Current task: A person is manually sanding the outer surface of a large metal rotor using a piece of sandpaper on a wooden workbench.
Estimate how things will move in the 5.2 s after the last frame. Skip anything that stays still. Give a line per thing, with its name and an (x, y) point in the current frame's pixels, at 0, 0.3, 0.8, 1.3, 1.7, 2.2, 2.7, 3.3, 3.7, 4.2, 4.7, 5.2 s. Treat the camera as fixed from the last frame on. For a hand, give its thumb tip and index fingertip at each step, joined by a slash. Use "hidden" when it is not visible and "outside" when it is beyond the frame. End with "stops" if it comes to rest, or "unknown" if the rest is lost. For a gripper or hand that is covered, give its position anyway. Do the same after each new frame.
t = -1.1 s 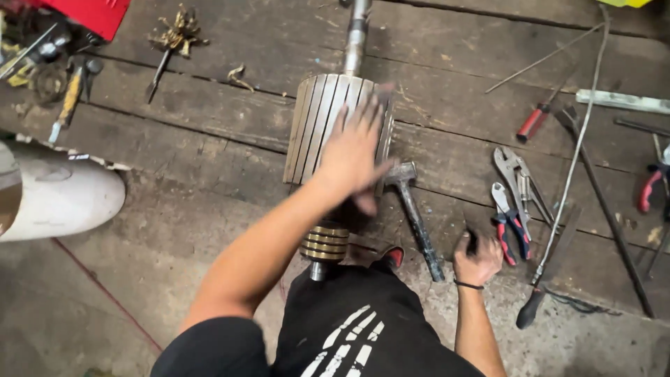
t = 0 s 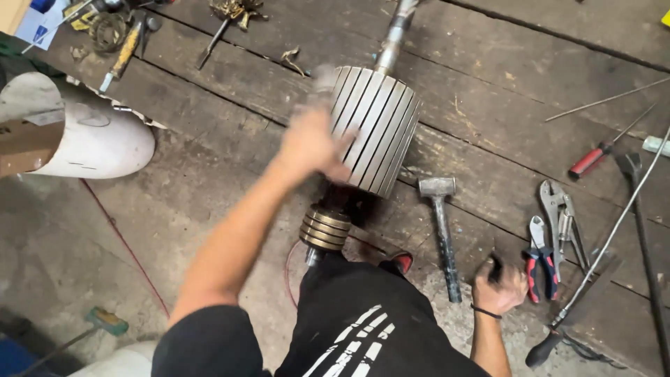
large slotted metal rotor: (368, 132) (366, 130) (373, 137) (378, 139) (369, 136) (361, 129) (353, 130) (364, 128) (366, 132) (372, 132) (369, 122) (378, 125)
reddish piece of sandpaper: (322, 126) (336, 183) (371, 183) (395, 147) (400, 164) (368, 166) (373, 141) (369, 134) (378, 149) (391, 157) (378, 154) (336, 166)
left hand: (359, 131)/(328, 108) (371, 168)/(349, 107) (407, 181)/(407, 120) (432, 134)/(416, 73) (404, 146)/(410, 120) (374, 91)/(383, 70) (372, 94)/(382, 77) (375, 94)/(386, 75) (378, 95)/(389, 77) (383, 94)/(390, 77) (383, 69)/(397, 55) (379, 61)/(396, 78)
right hand: (494, 261)/(494, 253) (493, 260)/(494, 254) (493, 258)/(497, 257) (489, 260)/(493, 258) (419, 161)/(428, 133) (349, 129)/(389, 101) (362, 98)/(401, 72) (349, 95)/(392, 66) (355, 108)/(403, 81) (366, 126)/(412, 95) (379, 102)/(430, 82) (359, 105)/(418, 98)

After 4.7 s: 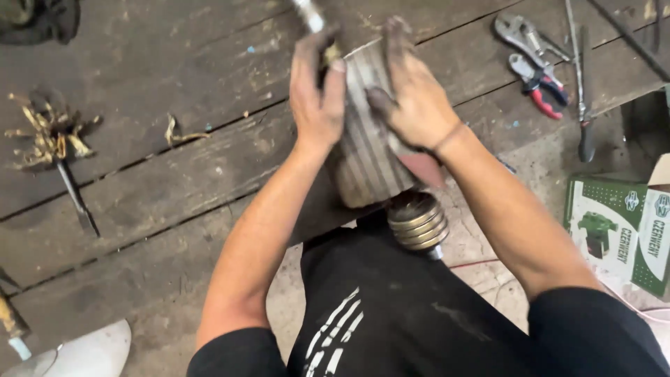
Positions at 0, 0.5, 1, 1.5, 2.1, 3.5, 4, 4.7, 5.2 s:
reddish piece of sandpaper: (411, 147) (398, 198) (379, 149) (387, 168) (397, 190) (374, 100) (378, 102) (384, 105) hidden
left hand: (335, 64)/(329, 35) (315, 59)/(326, 55) (323, 54)/(336, 55) (334, 51)/(340, 48) (329, 52)/(333, 53) (332, 49)/(337, 47) (329, 51)/(342, 50) (323, 47)/(337, 47) (321, 45)/(336, 41)
right hand: (366, 101)/(387, 32) (357, 123)/(399, 60) (344, 98)/(393, 42) unknown

